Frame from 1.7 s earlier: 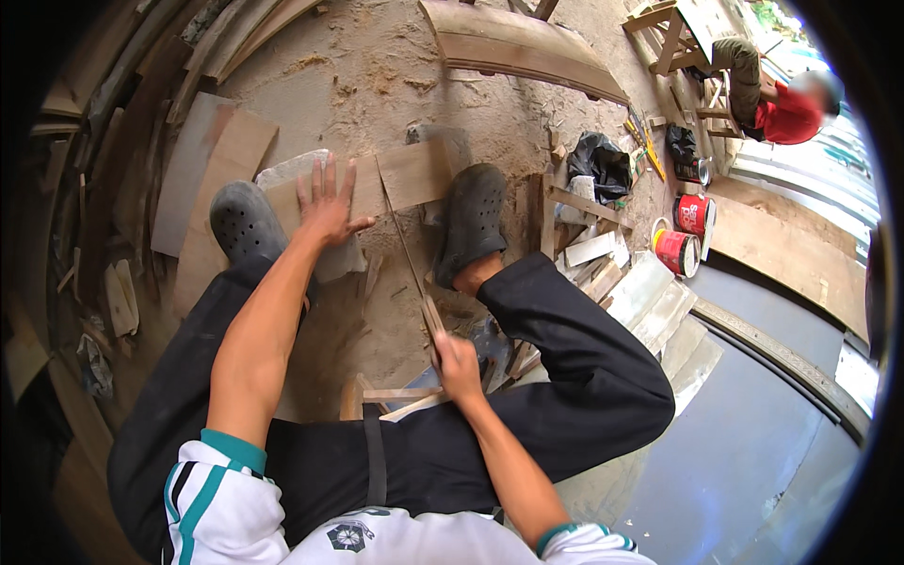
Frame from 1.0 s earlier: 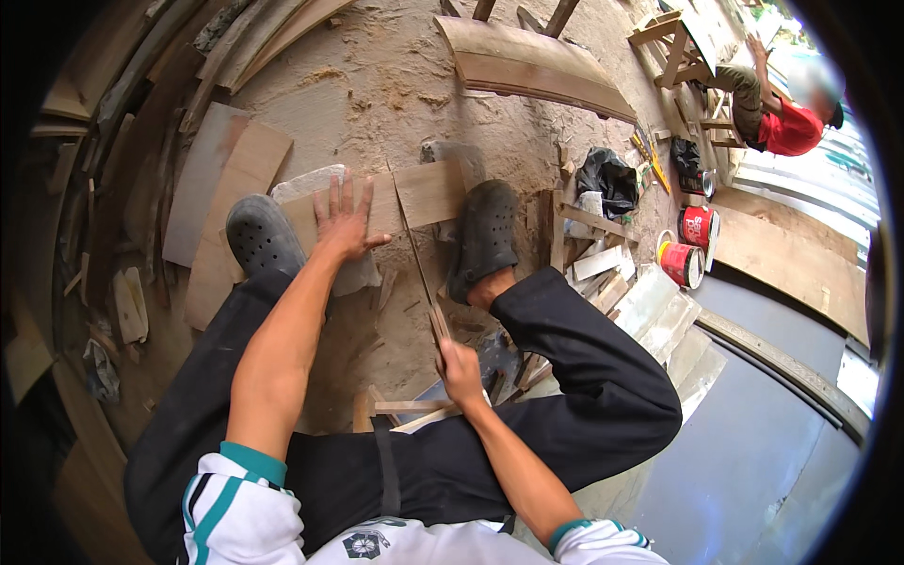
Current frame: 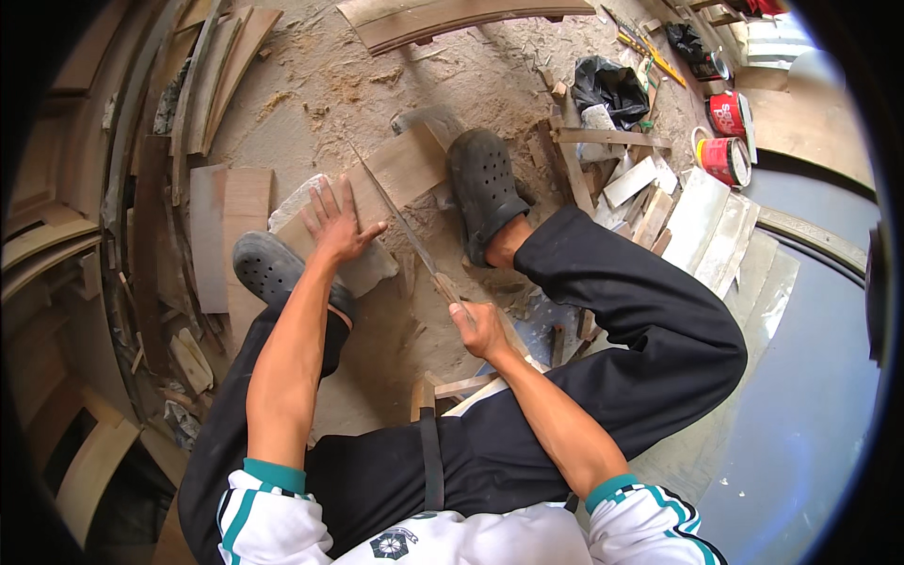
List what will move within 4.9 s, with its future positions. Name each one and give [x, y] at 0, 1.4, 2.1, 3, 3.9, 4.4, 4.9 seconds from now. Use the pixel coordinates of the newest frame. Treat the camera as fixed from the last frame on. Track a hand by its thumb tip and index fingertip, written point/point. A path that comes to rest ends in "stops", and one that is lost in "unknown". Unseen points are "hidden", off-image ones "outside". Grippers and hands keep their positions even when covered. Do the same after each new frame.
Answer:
hand saw with wooden handle: [421, 251] [410, 235] [422, 250] [420, 253] [414, 237] [432, 268] [444, 285]
right hand: [452, 306]/[462, 319] [436, 283]/[446, 303] [447, 297]/[457, 314] [449, 296]/[472, 314] [458, 285]/[467, 308] [476, 318]/[481, 335] [485, 336]/[489, 354]

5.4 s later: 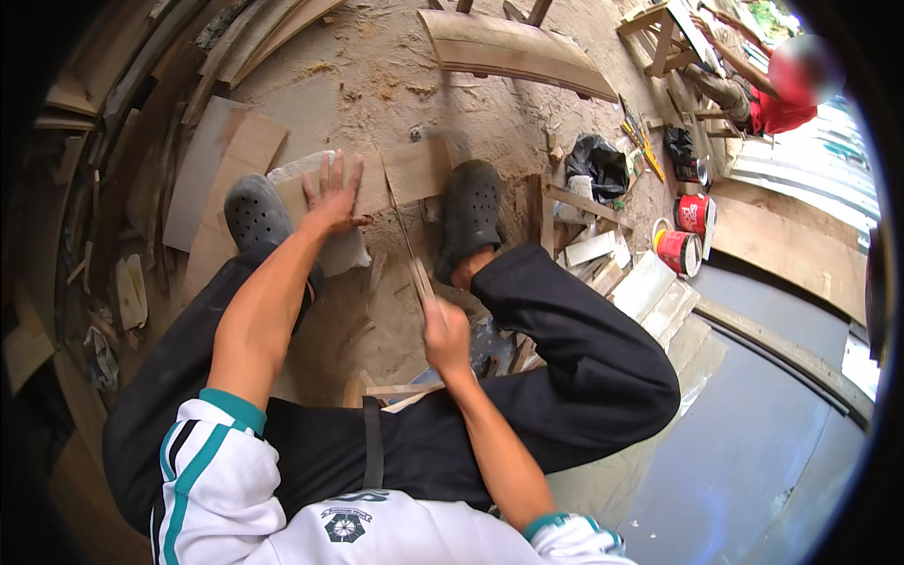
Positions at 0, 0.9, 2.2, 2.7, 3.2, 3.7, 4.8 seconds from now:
hand saw with wooden handle: [410, 251] [404, 238] [408, 257] [397, 219] [394, 207] [393, 215] [404, 240]
thin rectangular wooden board: [366, 182] [365, 181] [359, 183] [351, 180] [331, 172] hidden hidden
left hand: [366, 226]/[356, 160] [368, 227]/[358, 160] [366, 227]/[352, 161] [366, 219]/[351, 158] [361, 207]/[348, 143] unknown
right hand: [431, 310]/[430, 329] [427, 299]/[426, 320] [427, 304]/[426, 325] [415, 265]/[415, 281] [411, 255]/[412, 271] [415, 272]/[416, 294] [429, 294]/[428, 319]

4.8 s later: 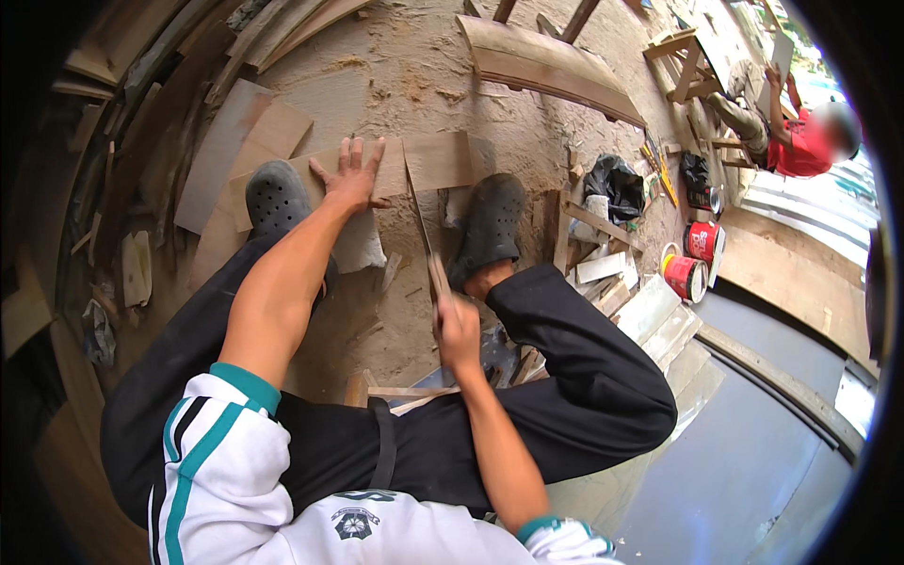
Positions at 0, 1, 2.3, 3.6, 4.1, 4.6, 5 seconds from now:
hand saw with wooden handle: [428, 246] [422, 223] [425, 253] [430, 255] [433, 266] [426, 234] [425, 243]
right hand: [447, 302]/[443, 326] [436, 284]/[433, 307] [436, 310]/[434, 333] [451, 314]/[443, 336] [456, 323]/[446, 348] [439, 287]/[434, 307] [439, 296]/[433, 318]

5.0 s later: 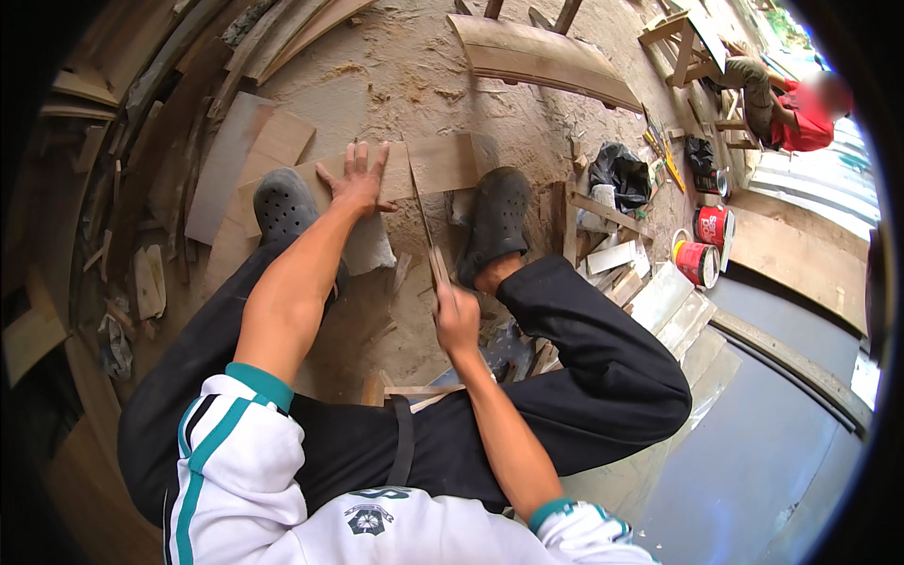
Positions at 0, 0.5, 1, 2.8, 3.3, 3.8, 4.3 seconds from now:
hand saw with wooden handle: [429, 240] [422, 221] [422, 217] [438, 243] [432, 232] [424, 216] [436, 263]
left hand: [393, 214]/[384, 145] [392, 213]/[382, 145] [389, 209]/[381, 145] [395, 209]/[381, 142] [396, 214]/[384, 146] [383, 157]/[362, 145] [383, 154]/[358, 150]
right hand: [446, 292]/[442, 314] [440, 276]/[435, 301] [439, 259]/[434, 283] [459, 290]/[456, 313] [447, 280]/[444, 304] [440, 253]/[428, 277] [456, 313]/[454, 346]

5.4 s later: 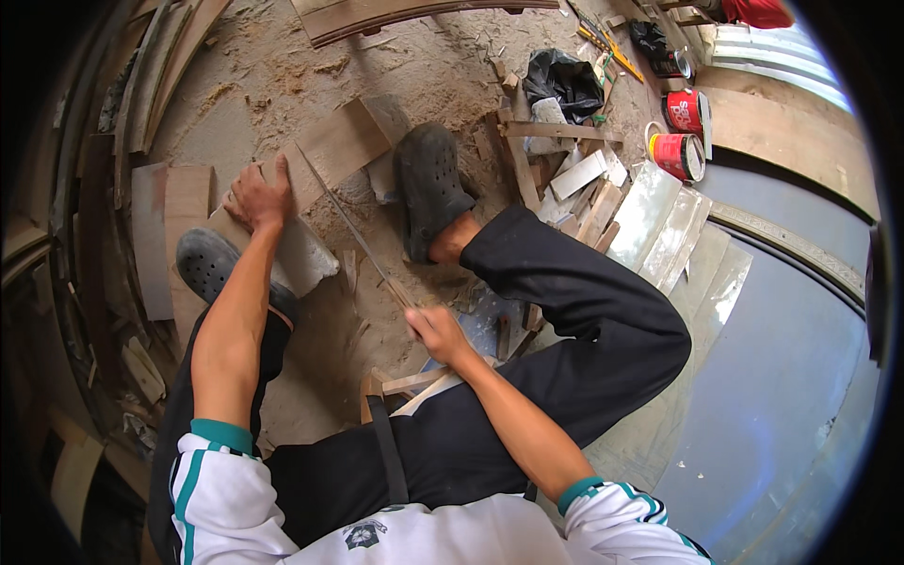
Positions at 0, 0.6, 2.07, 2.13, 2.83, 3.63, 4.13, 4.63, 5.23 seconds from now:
hand saw with wooden handle: [376, 263] [376, 245] [391, 259] [389, 259] [368, 254] [364, 264] [361, 264] [365, 286] [376, 301]
left hand: [287, 158]/[263, 162] [295, 154]/[273, 158] [291, 152]/[270, 156] [287, 154]/[266, 160] [299, 151]/[278, 156] [305, 153]/[282, 155] [304, 160]/[282, 161] [303, 160]/[279, 158] [299, 153]/[273, 154]
right hand: [401, 300]/[413, 325] [409, 301]/[421, 320] [421, 326]/[432, 340] [430, 327]/[438, 337] [397, 327]/[427, 332] [390, 340]/[409, 339] [396, 348]/[414, 347] [392, 366]/[406, 364] [407, 385]/[418, 385]

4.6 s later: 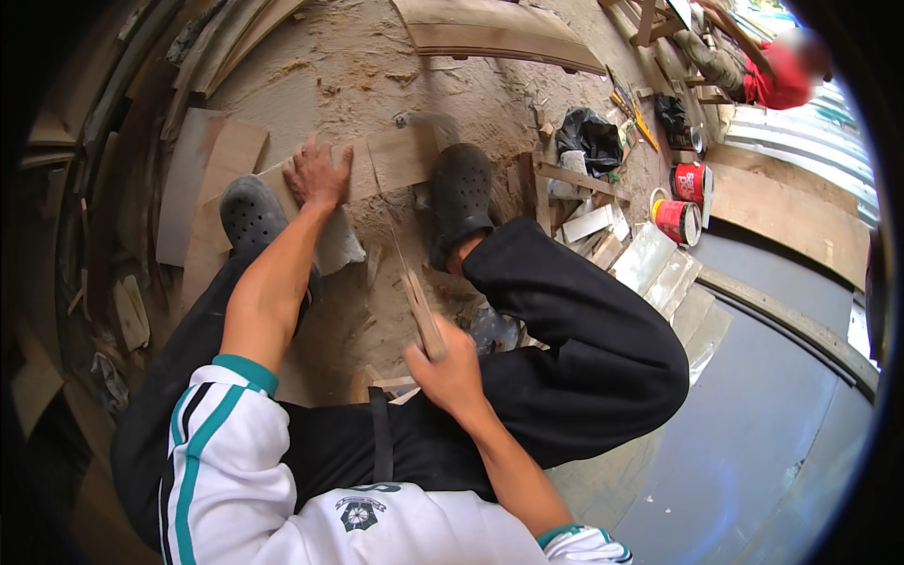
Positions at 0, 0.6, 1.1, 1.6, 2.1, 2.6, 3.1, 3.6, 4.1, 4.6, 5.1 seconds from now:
hand saw with wooden handle: [404, 266] [411, 281] [402, 236] [416, 300] [411, 254] [399, 231] [422, 285] [418, 289] [406, 249] [400, 235] [409, 265]
right hand: [414, 343]/[427, 344] [423, 364]/[433, 366] [409, 309]/[420, 311] [427, 380]/[435, 383] [419, 321]/[428, 325] [413, 306]/[422, 307] [436, 366]/[439, 357] [431, 368]/[434, 358] [416, 318]/[425, 320] [408, 304]/[419, 307] [421, 340]/[432, 339]

